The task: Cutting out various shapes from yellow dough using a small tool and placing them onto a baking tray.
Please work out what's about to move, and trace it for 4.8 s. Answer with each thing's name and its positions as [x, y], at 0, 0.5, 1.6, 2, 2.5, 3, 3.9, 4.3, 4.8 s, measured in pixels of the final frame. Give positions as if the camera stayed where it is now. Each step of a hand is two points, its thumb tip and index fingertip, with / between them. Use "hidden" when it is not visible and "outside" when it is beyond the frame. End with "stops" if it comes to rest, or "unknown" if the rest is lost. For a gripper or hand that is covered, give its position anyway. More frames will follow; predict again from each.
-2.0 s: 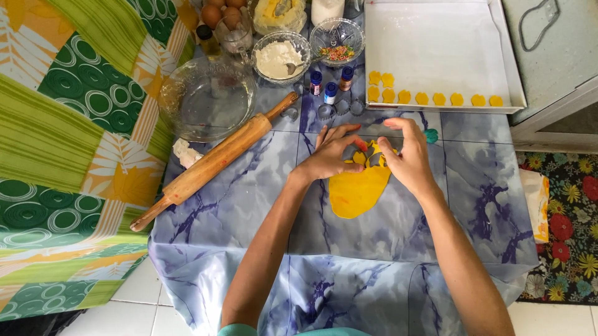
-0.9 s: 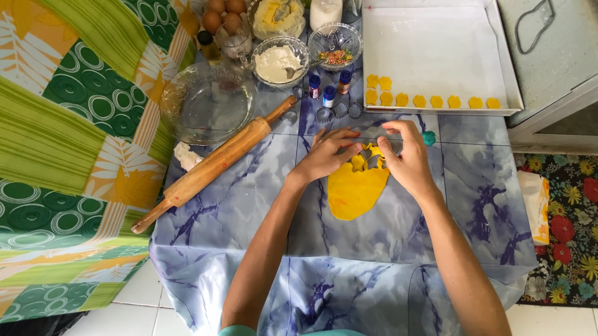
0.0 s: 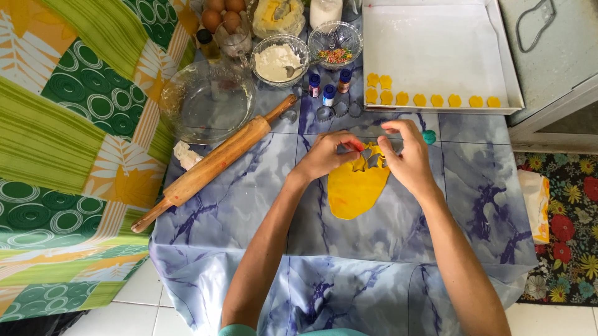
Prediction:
small metal cookie cutter: [356, 157] [343, 149] [322, 133] [315, 127] stops
left hand: [362, 158]/[365, 150] [361, 158]/[364, 150] [328, 126]/[332, 125] [347, 153]/[359, 152] [355, 156]/[360, 149] [359, 166]/[363, 149] [360, 166]/[366, 143] stops
right hand: [379, 137]/[383, 127] [379, 138]/[381, 128] [379, 138]/[380, 131] [379, 137]/[381, 131] [379, 138]/[381, 131] [369, 159]/[368, 143] [365, 168]/[367, 164] [367, 168]/[368, 163] [370, 168]/[370, 165]

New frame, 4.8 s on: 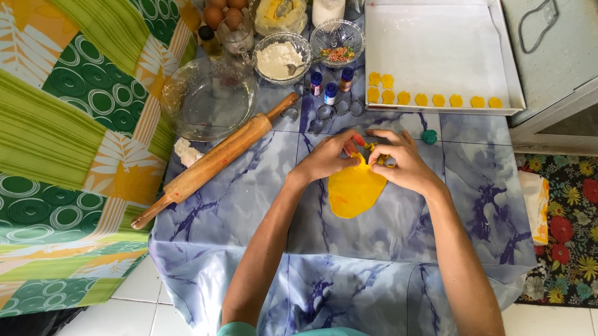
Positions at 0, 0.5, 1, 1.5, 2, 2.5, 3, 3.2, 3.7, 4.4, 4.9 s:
right hand: [371, 167]/[371, 164] [375, 169]/[374, 167] [373, 170]/[370, 162] [367, 172]/[367, 167] [369, 172]/[368, 167] [370, 172]/[370, 169] [358, 176]/[368, 169] [359, 176]/[369, 169] [360, 177]/[368, 170] [357, 160]/[366, 157] [359, 156]/[366, 155]

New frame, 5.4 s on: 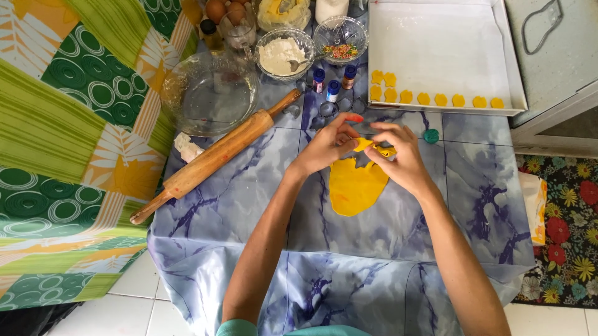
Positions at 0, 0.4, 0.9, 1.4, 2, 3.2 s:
flower-shaped yellow dough piece: [363, 144] [366, 146] [393, 117] [407, 78] [404, 79] [402, 79]
left hand: [359, 144]/[365, 120] [358, 123]/[360, 111] [342, 114]/[343, 102] [316, 105]/[315, 93] [321, 106]/[319, 93] [325, 107]/[321, 94]
right hand: [364, 151]/[372, 145] [359, 153]/[362, 140] [391, 118]/[398, 107] [407, 75]/[411, 67] [403, 78]/[405, 69] [403, 82]/[404, 73]

